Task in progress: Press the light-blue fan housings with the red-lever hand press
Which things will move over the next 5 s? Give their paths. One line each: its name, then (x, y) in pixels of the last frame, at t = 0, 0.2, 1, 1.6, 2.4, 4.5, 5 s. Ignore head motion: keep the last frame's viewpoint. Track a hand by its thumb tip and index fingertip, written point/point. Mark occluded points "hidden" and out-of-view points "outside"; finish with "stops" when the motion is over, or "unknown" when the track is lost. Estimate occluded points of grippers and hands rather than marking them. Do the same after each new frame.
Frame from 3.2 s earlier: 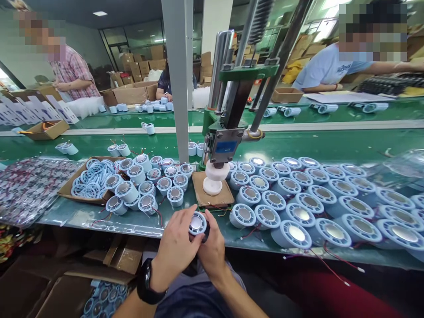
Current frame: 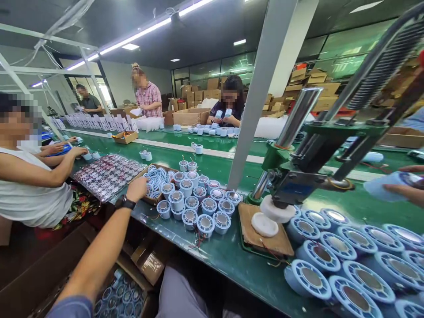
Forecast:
press lever with red knob: (391, 119) (391, 119) (391, 119) (391, 119) (401, 107) (407, 116) (407, 116)
light-blue fan housing: hidden hidden (265, 276) (248, 267) (251, 210) (224, 238) (222, 237)
light-blue slotted ring cover: hidden hidden (234, 264) (248, 263) (251, 207) (224, 236) (222, 235)
left hand: (148, 186)/(151, 183) (145, 185)/(145, 185) (227, 272)/(242, 251) (249, 273)/(250, 237) (264, 220)/(257, 202) (224, 252)/(234, 236) (152, 188)/(148, 187)

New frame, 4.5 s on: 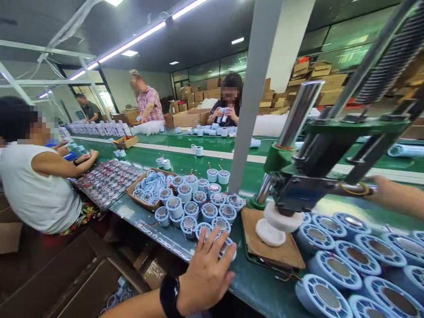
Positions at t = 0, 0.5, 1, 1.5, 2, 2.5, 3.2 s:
light-blue fan housing: hidden outside (270, 284) (272, 291) (274, 291) (270, 289) (272, 289)
light-blue slotted ring cover: hidden hidden (260, 283) (272, 287) stops
left hand: (225, 264)/(235, 246) (150, 194)/(145, 193) (237, 277)/(258, 280) (267, 300)/(277, 286) (266, 309)/(274, 256) (269, 302)/(277, 270) (272, 307)/(273, 270)

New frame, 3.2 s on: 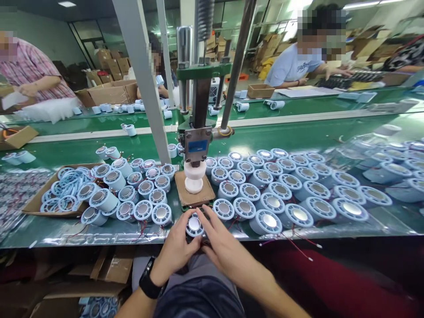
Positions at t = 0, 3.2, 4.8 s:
light-blue fan housing: (195, 225) (173, 209) hidden
light-blue fan housing: hidden (236, 163) (172, 213)
light-blue slotted ring cover: (195, 223) (172, 206) hidden
left hand: (198, 237)/(197, 212) (179, 220)/(180, 202) (150, 224)/(153, 210)
right hand: (210, 238)/(196, 207) (228, 161)/(224, 152) (161, 242)/(156, 218)

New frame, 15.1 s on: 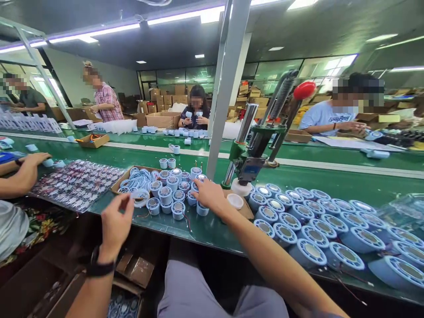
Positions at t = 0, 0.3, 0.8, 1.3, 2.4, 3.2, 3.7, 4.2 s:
press lever with red knob: (287, 125) (287, 125) (287, 125) (287, 125) (287, 125) (283, 124) (307, 194) (285, 124)
light-blue fan housing: (199, 184) (201, 184) (237, 243) (242, 241) (224, 235) (230, 194) (235, 200) (237, 205)
light-blue slotted ring cover: (138, 198) (203, 263) (212, 232) (211, 232) (228, 229) (234, 191) (237, 196) (240, 201)
left hand: (132, 199)/(133, 196) (193, 249)/(200, 245) (207, 231)/(211, 223) (210, 239)/(214, 221) (224, 238)/(223, 212) (241, 198)/(236, 186) (245, 204)/(232, 183) (246, 214)/(229, 188)
right hand: (192, 192)/(194, 180) (189, 194)/(194, 177) (227, 241)/(226, 231) (241, 243)/(232, 235) (232, 240)/(239, 217) (330, 65)/(302, 83) (345, 220)/(328, 204) (311, 81)/(307, 80)

